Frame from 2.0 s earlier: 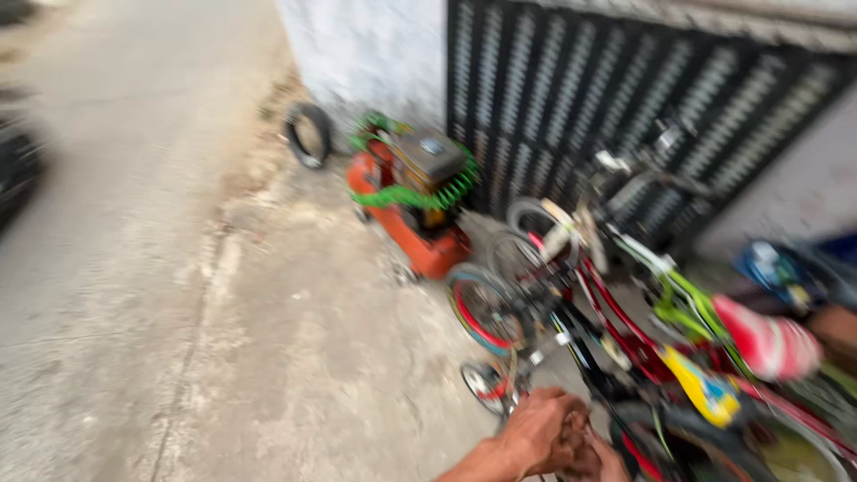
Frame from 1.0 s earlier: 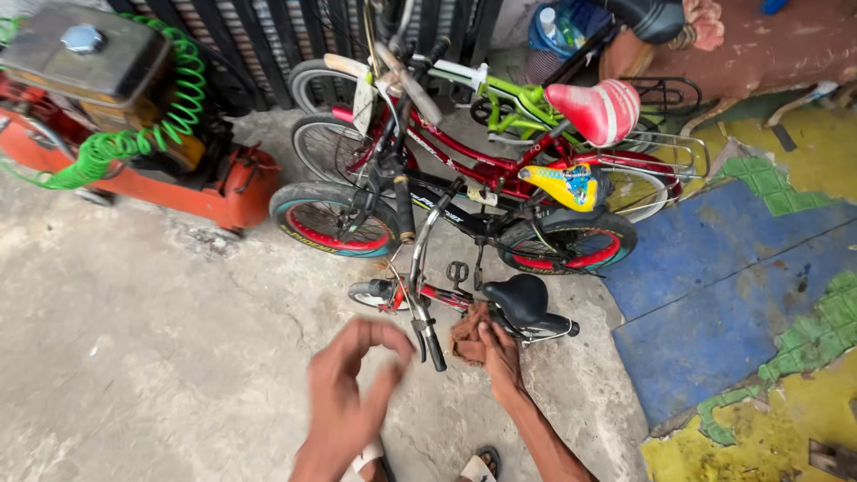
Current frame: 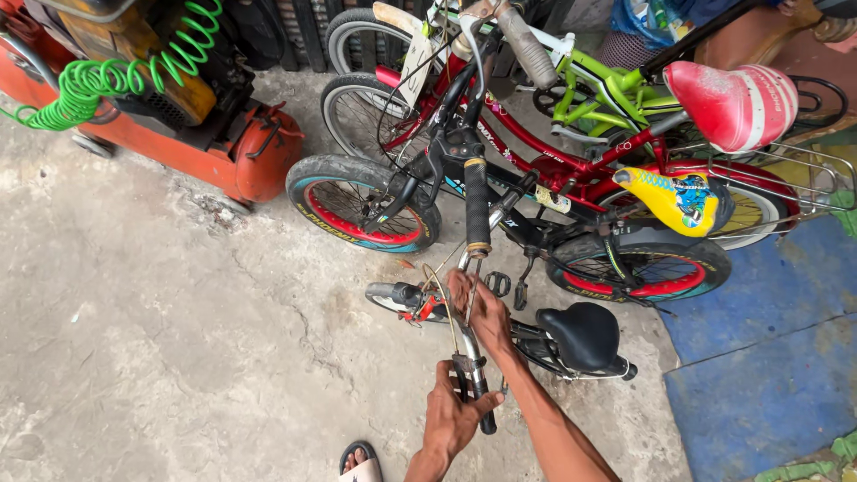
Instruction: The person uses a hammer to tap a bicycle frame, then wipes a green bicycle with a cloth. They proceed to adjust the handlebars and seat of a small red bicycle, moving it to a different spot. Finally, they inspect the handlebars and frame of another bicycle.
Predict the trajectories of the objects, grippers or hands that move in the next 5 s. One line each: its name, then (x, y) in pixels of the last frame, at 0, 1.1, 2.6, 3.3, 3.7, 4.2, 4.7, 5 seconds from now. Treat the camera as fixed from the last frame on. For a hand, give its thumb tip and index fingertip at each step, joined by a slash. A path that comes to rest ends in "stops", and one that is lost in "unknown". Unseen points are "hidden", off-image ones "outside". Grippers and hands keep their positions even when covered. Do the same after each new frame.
brown cleaning rag: (461, 288) (462, 267) (482, 259) (479, 288) (463, 282) (465, 288) (468, 294) (469, 297)
left hand: (501, 396)/(462, 374) (492, 398)/(457, 367) (496, 394)/(457, 363) (487, 379)/(449, 319) (479, 374)/(447, 317) (498, 366)/(462, 307) (451, 315)/(451, 302) (471, 298)/(469, 289)
right hand: (473, 290)/(470, 273) (459, 262)/(459, 255) (477, 250)/(477, 256) (483, 283)/(487, 262) (457, 288)/(458, 274) (455, 309)/(459, 303) (494, 316)/(488, 298) (468, 302)/(477, 293)

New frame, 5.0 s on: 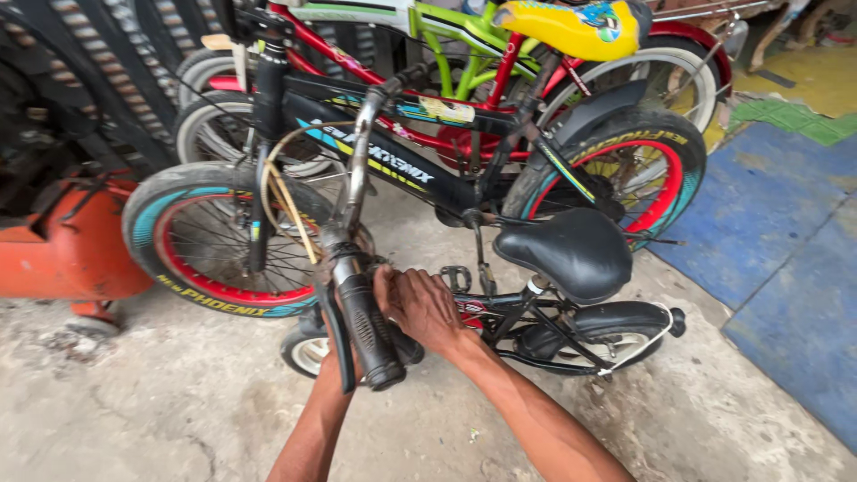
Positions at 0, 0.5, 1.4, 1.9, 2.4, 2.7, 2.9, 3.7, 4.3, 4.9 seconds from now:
brown cleaning rag: (390, 292) (467, 305) (466, 305) (559, 301) (543, 289) (574, 317) (526, 318) (560, 332) (547, 304) (535, 298)
left hand: (381, 279)/(376, 271) (384, 270)/(359, 253) (386, 266)/(356, 251) (386, 266)/(361, 248) stops
right hand: (392, 300)/(398, 283) (470, 328)/(478, 296) (487, 318)/(479, 284) (566, 301)/(558, 299) (545, 286)/(538, 281) (579, 302)/(564, 314) (536, 325)/(543, 299) (559, 324)/(577, 312) (554, 287)/(549, 288) (541, 272)/(533, 278)

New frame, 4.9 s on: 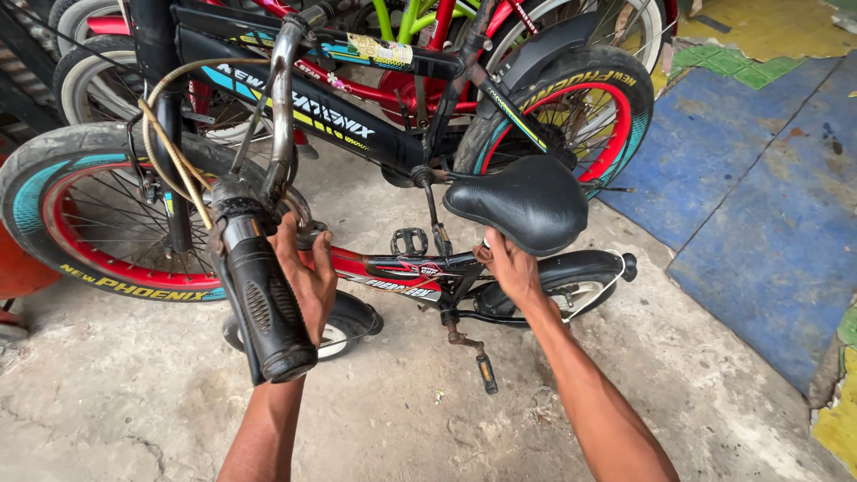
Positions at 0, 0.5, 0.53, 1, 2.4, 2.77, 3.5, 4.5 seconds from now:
brown cleaning rag: (485, 254) (508, 267) (501, 271) (515, 302) (485, 333) (527, 335) (438, 334) hidden
left hand: (319, 237)/(288, 216) (321, 233)/(295, 215) (321, 235)/(296, 216) (324, 237)/(295, 218) (326, 237)/(298, 217) (329, 235)/(298, 217) (328, 233)/(302, 214) (338, 233)/(300, 214)
right hand: (489, 227)/(483, 234) (519, 256)/(520, 250) (511, 260)/(514, 252) (525, 301)/(522, 276) (485, 328)/(475, 307) (550, 312)/(529, 313) (442, 316)/(432, 311) (321, 323)/(329, 277)

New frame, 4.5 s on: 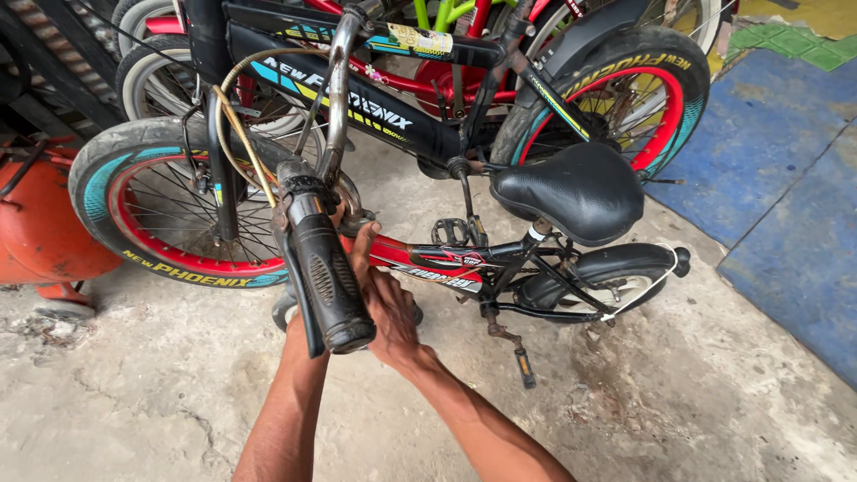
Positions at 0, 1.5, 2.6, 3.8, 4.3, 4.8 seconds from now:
brown cleaning rag: hidden (378, 239) (542, 249) (689, 246) (680, 236) (699, 266)
left hand: (374, 226)/(339, 207) (355, 232)/(343, 209) (350, 224)/(343, 199) (444, 257)/(431, 236) stops
right hand: (357, 314)/(365, 269) (378, 243)/(382, 234) (546, 229)/(541, 231) (675, 251)/(672, 236) (676, 228)/(667, 220) (697, 248)/(695, 239)

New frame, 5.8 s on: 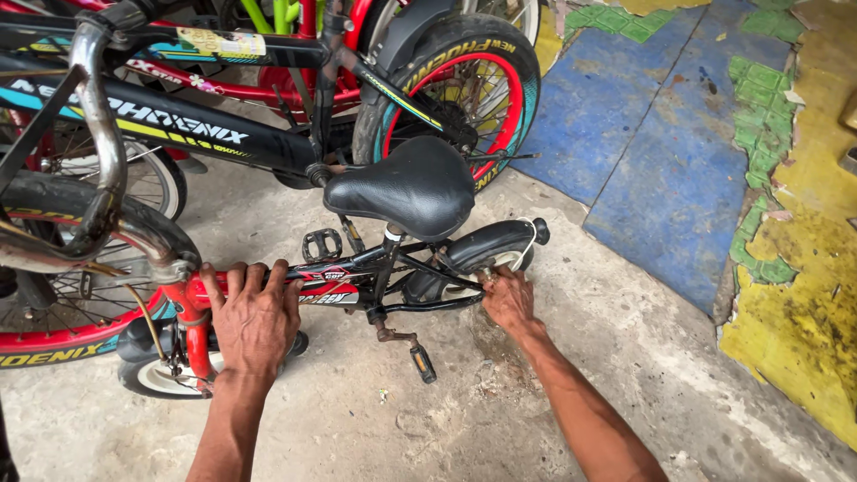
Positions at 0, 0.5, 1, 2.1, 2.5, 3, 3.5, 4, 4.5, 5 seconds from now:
brown cleaning rag: (491, 280) (418, 309) (388, 315) (289, 338) (267, 349) (221, 375) (205, 396) (203, 406) (234, 339) (249, 317)
left hand: (295, 283)/(281, 262) (297, 281)/(282, 261) (288, 321)/(280, 277) (204, 377)/(196, 371) (176, 376)/(173, 370) (170, 377)/(190, 369) (178, 381)/(196, 384) (187, 391)/(191, 397) (146, 357)/(114, 343) (201, 339)/(160, 311)
right hand: (489, 282)/(477, 271) (429, 315)/(415, 293) (387, 314)/(378, 314) (281, 342)/(280, 316) (267, 334)/(262, 318) (216, 368)/(226, 361) (209, 399)/(199, 378) (206, 419)/(191, 403) (233, 314)/(227, 306) (215, 316)/(216, 311)

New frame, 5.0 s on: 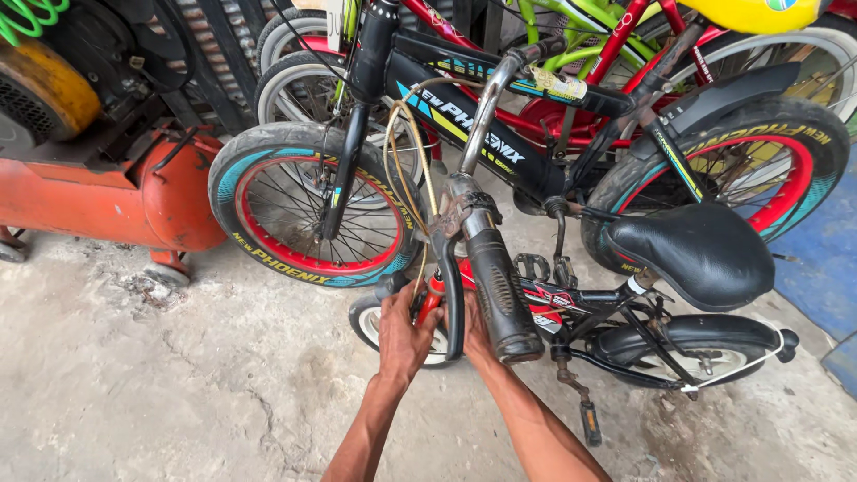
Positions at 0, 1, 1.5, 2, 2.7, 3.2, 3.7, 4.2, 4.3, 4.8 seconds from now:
brown cleaning rag: (483, 314) (542, 284) (577, 302) (641, 332) (582, 383) (592, 383) (641, 409) (646, 410) (658, 413) (670, 397)
left hand: (439, 314)/(420, 280) (432, 313)/(414, 292) (436, 316)/(418, 287) (470, 316)/(435, 291) (523, 302)/(524, 280) stops
right hand: (441, 298)/(441, 294) (535, 307)/(538, 278) (597, 321)/(588, 279) (660, 349)/(645, 323) (589, 377)/(564, 370) (594, 342)/(577, 348) (639, 378)/(638, 368) (652, 381)/(656, 378) (665, 392)/(671, 388) (684, 390)/(679, 382)

